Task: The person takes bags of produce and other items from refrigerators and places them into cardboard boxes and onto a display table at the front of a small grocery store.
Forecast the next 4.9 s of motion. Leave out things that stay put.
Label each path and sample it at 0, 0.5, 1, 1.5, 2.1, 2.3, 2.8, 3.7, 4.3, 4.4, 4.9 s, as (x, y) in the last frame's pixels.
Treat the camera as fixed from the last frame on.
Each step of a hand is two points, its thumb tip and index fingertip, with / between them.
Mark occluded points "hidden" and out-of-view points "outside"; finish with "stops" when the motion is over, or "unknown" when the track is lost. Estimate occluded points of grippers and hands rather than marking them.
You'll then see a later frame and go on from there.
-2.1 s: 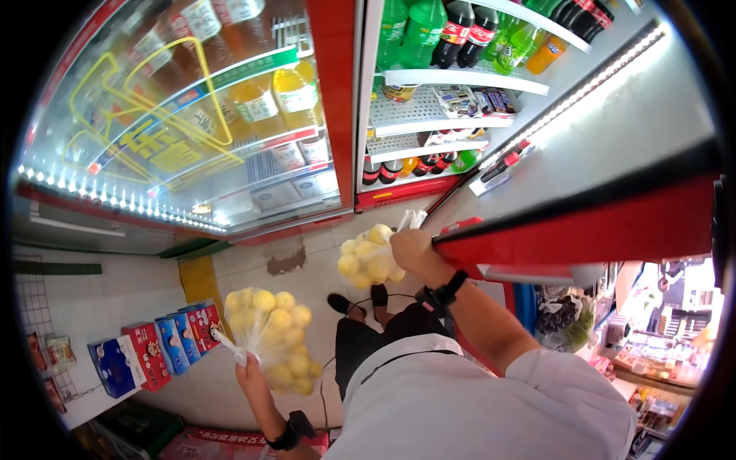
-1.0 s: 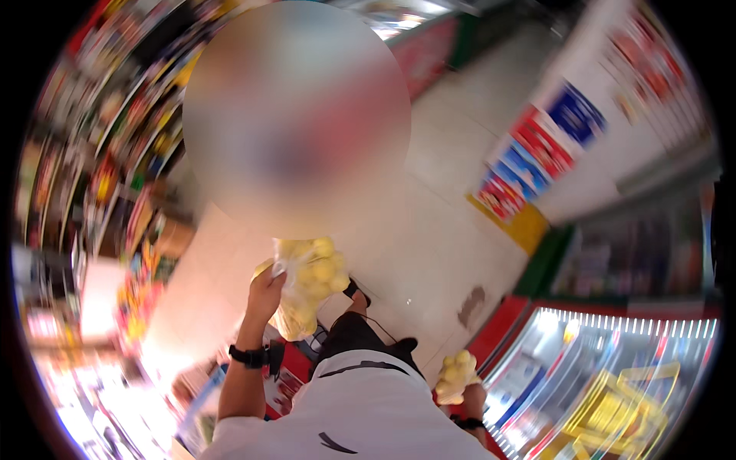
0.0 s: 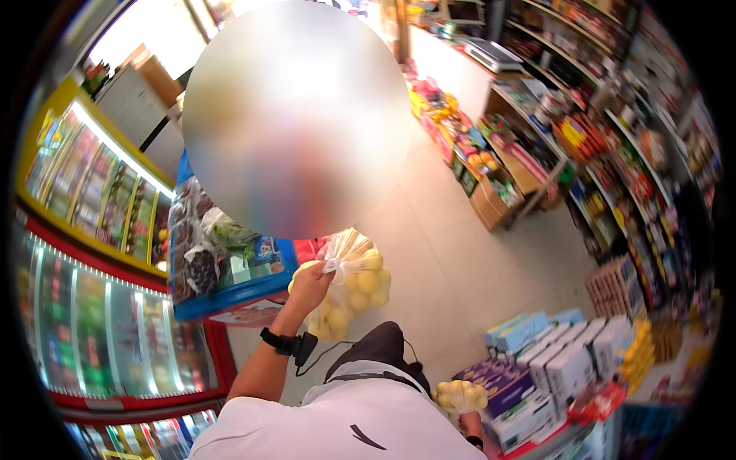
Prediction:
pair of clear bags of yellow fruit: (347, 282) (344, 216) (318, 135) (254, 102) (198, 136) (197, 145) (204, 144) (204, 144) hidden hidden hidden
single clear bag of yellow fruit: (460, 397) (506, 291) (456, 151) (336, 80) (211, 122) (205, 131) (214, 123) (214, 123) hidden hidden hidden
left hand: (334, 274)/(335, 271) (331, 207)/(330, 208) (297, 127)/(299, 133) (235, 96)/(237, 102) (190, 133)/(190, 137) (188, 143)/(188, 146) (215, 136)/(207, 141) (308, 82)/(306, 86) (310, 73)/(311, 76) (306, 69)/(307, 73) (295, 45)/(295, 47)
right hand: (461, 418)/(458, 418) (523, 293)/(524, 296) (466, 152)/(468, 154) (336, 70)/(336, 73) (207, 110)/(210, 110) (207, 119)/(207, 121) (279, 125)/(283, 127) outside outside outside outside

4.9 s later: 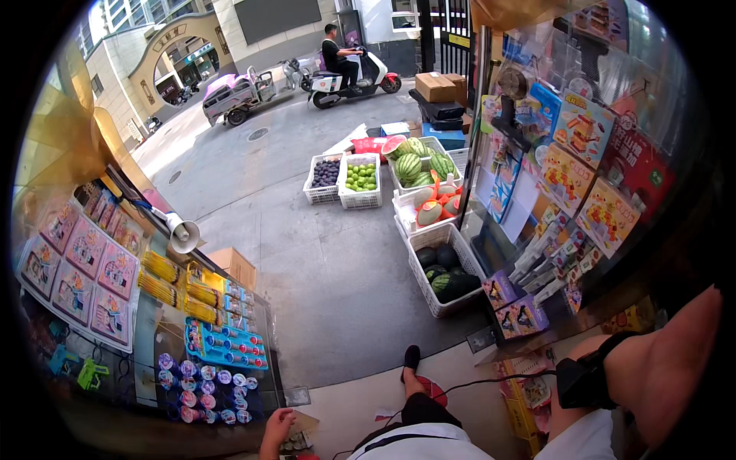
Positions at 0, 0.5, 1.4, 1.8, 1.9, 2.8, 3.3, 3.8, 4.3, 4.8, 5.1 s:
empty white plastic crate: (460, 160) (460, 160) (460, 160) (460, 160) (460, 160) (460, 160) (472, 160) (471, 135) (457, 95) (372, 97) (324, 139)
left hand: (298, 412)/(299, 408) (333, 281)/(327, 272) (328, 167)/(327, 171) (328, 142)/(329, 145) (331, 137)/(332, 139) (335, 121)/(331, 125) (345, 118)/(341, 121) (337, 121)/(334, 126) (319, 138)/(320, 143) (312, 205)/(315, 208) (347, 220)/(349, 222)
right hand: (613, 343)/(635, 235) (407, 71)/(406, 68) (441, 109)/(438, 109) (431, 105)/(429, 105) (432, 105)/(432, 106) (471, 159)/(473, 159) (473, 181)/(476, 180) (486, 144)/(488, 144) (476, 102)/(478, 99) (386, 76)/(389, 73) (336, 114)/(336, 111)

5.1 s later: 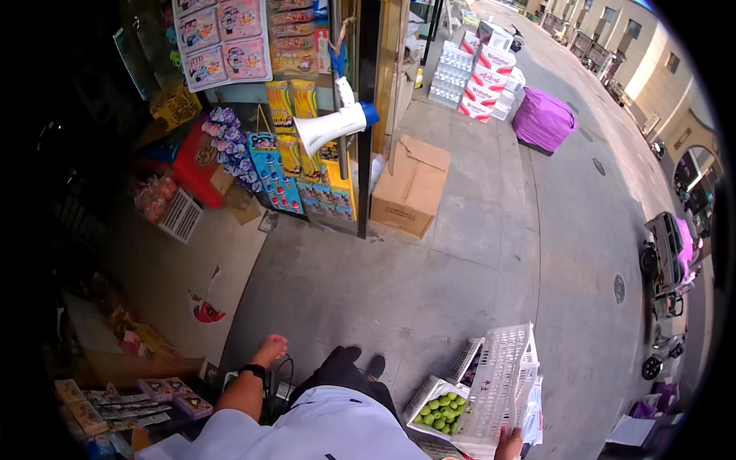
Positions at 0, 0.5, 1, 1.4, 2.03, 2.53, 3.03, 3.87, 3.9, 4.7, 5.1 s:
empty white plastic crate: (501, 385) (342, 324) (211, 239) stops
left hand: (283, 343)/(284, 344) (267, 442)/(271, 442) (241, 423)/(246, 424) (220, 405)/(225, 406) (182, 344)/(186, 344) (152, 320)/(156, 323) (129, 306)/(132, 307) (121, 250)/(124, 252) (120, 247)/(123, 249) (106, 254)/(109, 256) (103, 253)/(106, 255)
right hand: (504, 431)/(512, 431) (370, 324)/(377, 324) (352, 305)/(358, 305) (345, 334)/(350, 337) (235, 224)/(237, 226) (227, 240)/(231, 243) (178, 229)/(181, 232) (187, 198)/(190, 201) (185, 195)/(188, 199) (152, 143)/(153, 145) (157, 140)/(157, 142)

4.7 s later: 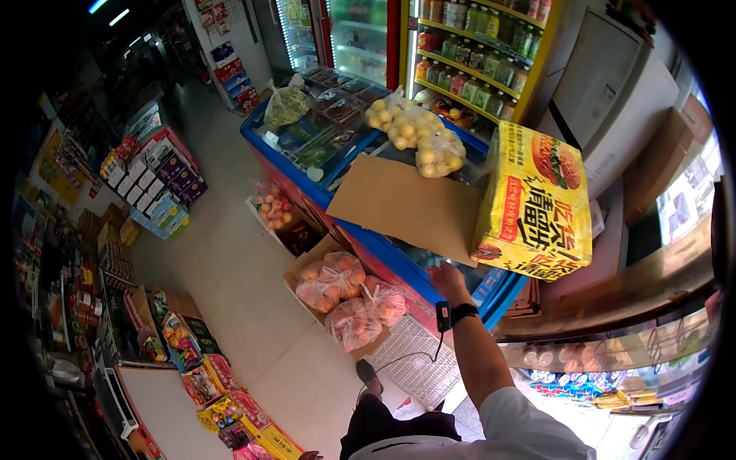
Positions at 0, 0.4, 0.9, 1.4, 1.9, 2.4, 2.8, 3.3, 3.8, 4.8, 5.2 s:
flat brown cardboard sheet: (408, 205) (400, 204) (398, 199) (346, 225) (418, 396) (424, 369) (421, 355) (425, 355) (414, 347) stops
left hand: (312, 453)/(314, 451) (282, 430)/(287, 429) (276, 416)/(280, 415) (276, 407)/(280, 408) (274, 419)/(275, 417) (245, 437)/(247, 434) (260, 416)/(255, 419) (258, 428)/(255, 430) (267, 421)/(265, 423) (256, 440)/(256, 443) (256, 428)/(258, 429)
right hand: (444, 263)/(440, 262) (442, 246)/(438, 246) (437, 243)/(435, 243) (374, 270)/(370, 269) (449, 438)/(446, 437) (426, 407)/(425, 406) (418, 420)/(424, 421) (449, 383)/(458, 381) (410, 377)/(412, 379) (395, 363)/(390, 364) (387, 396)/(385, 397)

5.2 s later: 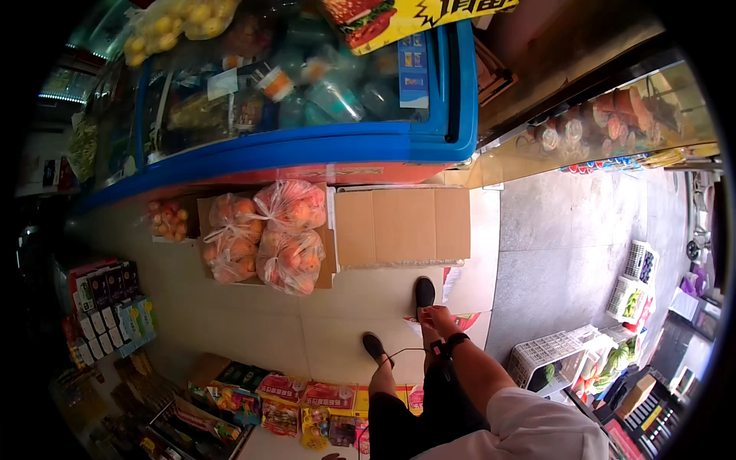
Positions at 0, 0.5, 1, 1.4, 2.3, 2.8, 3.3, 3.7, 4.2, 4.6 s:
pair of clear bags of yellow fruit: (153, 32) (153, 32) (153, 32) (153, 32) (153, 32) (153, 32) (157, 22) (153, 24) (124, 34) (143, 176)
single clear bag of yellow fruit: (207, 15) (207, 15) (207, 15) (207, 15) (207, 15) outside outside (193, 1) (166, 33) (248, 263)
left hand: (333, 459)/(336, 456) (258, 450)/(262, 448) (226, 445)/(229, 442) (214, 428)/(217, 425) (113, 333)/(118, 330) (106, 314)/(108, 308) (101, 301)/(106, 300) (102, 320)/(103, 313) (107, 304)/(111, 298) (110, 284)/(116, 280)
right hand: (424, 308)/(422, 310) (354, 329)/(355, 330) (237, 352)/(246, 349) (194, 298)/(201, 294) outside outside (135, 2)/outside (120, 19)/(124, 20) unknown

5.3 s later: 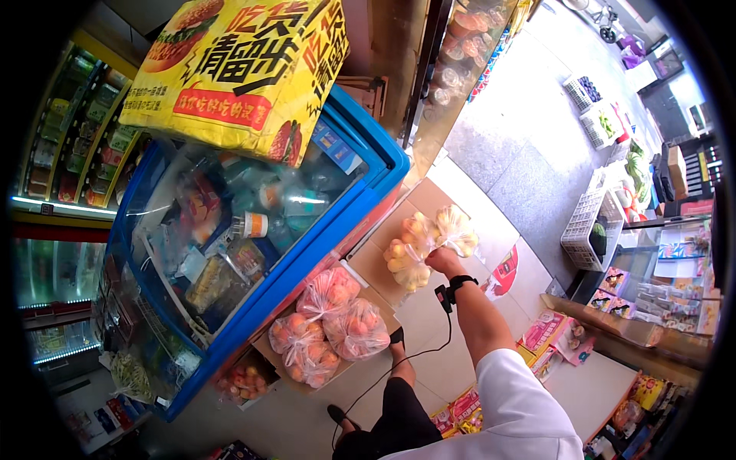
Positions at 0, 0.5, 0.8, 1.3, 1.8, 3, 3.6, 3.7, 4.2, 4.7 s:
pair of clear bags of yellow fruit: (412, 251) (397, 256) (397, 256) (397, 256) (397, 256) (397, 256) hidden hidden hidden hidden
single clear bag of yellow fruit: (455, 231) (431, 227) (431, 227) (431, 227) (431, 227) (431, 227) hidden hidden hidden hidden
left hand: outside outside outside outside outside (587, 139)/(583, 140) (594, 89)/(590, 92) (597, 82)/(593, 84) (584, 32)/(581, 34) (572, 27)/(570, 30)
right hand: (427, 260)/(429, 261) (434, 302)/(433, 299) (451, 377)/(456, 373) (436, 441)/(434, 439) (514, 404)/(508, 405) (633, 261)/(627, 268) (641, 127)/(640, 128) (637, 100)/(634, 100) (624, 53)/(621, 53) (605, 28)/(602, 28)

